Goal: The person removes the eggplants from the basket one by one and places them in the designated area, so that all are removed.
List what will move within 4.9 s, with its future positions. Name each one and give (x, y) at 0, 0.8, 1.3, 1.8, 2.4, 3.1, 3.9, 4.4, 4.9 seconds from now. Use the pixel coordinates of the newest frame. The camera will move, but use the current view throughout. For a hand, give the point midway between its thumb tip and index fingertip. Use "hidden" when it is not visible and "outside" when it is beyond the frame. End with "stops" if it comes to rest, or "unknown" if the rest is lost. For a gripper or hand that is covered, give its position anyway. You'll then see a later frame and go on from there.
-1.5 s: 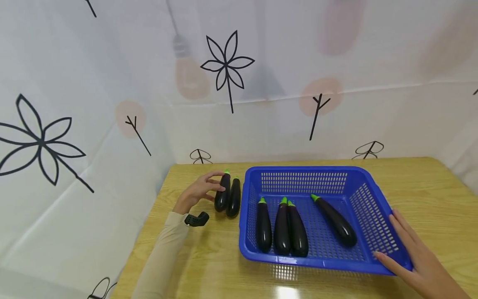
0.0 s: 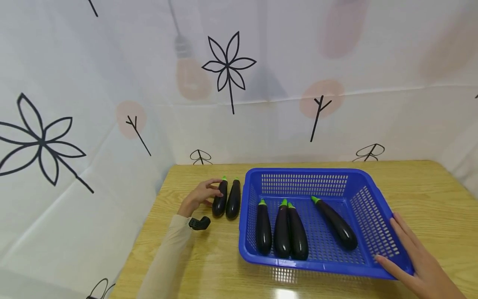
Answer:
left hand: (228, 187) (227, 188) (228, 183) (241, 177) (257, 175) (279, 175) (298, 179) (309, 184) (319, 190)

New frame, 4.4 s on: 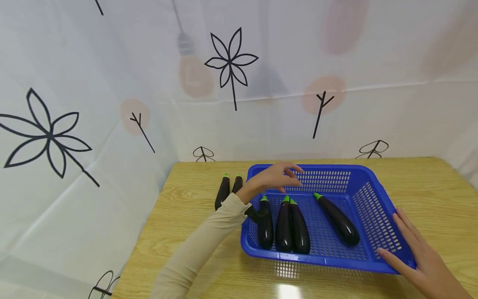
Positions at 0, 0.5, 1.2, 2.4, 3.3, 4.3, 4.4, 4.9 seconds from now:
dark purple eggplant: (338, 219) (338, 219) (338, 219) (346, 218) (356, 219) (357, 223) (359, 223) (351, 216)
left hand: (310, 180) (321, 186) (330, 194) (347, 206) (368, 209) (376, 217) (376, 216) (367, 208)

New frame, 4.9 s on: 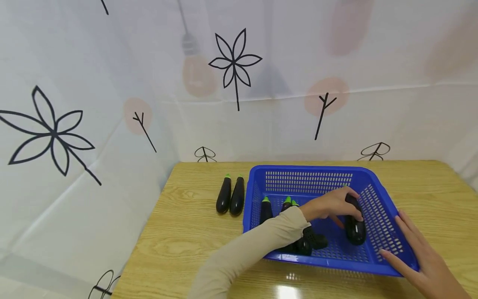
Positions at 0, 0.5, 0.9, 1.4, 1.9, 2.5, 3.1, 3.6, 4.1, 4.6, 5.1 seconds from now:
dark purple eggplant: (353, 218) (343, 211) (339, 210) (333, 204) (317, 198) (304, 192) (294, 191) (281, 190) (266, 189) (253, 189) (247, 190)
left hand: (369, 210) (358, 203) (355, 203) (348, 196) (331, 190) (317, 183) (305, 183) (292, 182) (277, 181) (264, 180) (257, 180)

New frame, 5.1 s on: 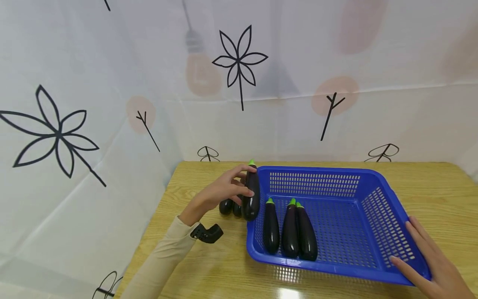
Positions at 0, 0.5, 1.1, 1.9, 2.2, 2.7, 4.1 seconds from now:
dark purple eggplant: (252, 193) (244, 192) (239, 192) (228, 193) (225, 193) (221, 193) (214, 191)
left hand: (261, 182) (256, 183) (249, 183) (238, 183) (236, 184) (233, 184) (226, 182)

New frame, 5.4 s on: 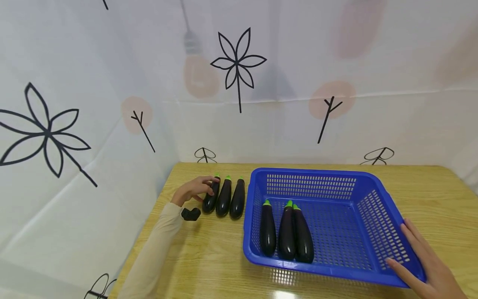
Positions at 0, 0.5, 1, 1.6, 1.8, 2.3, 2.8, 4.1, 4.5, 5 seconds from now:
left hand: (222, 187) (222, 183) (228, 176) (239, 173) (241, 172) (254, 172) (273, 179) (303, 198) (310, 203) (315, 214)

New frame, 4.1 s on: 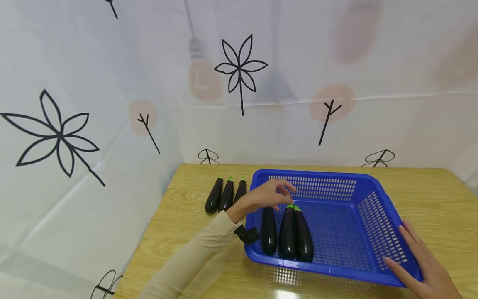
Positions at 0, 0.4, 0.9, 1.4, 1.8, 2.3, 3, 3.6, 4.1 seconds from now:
dark purple eggplant: (303, 234) (303, 234) (303, 234) (307, 235) (312, 236) (314, 237) (316, 236) (320, 230) (320, 224)
left hand: (303, 199) (310, 204) (316, 215) (321, 222) (329, 231) (333, 233) (336, 230) (340, 223) (340, 218)

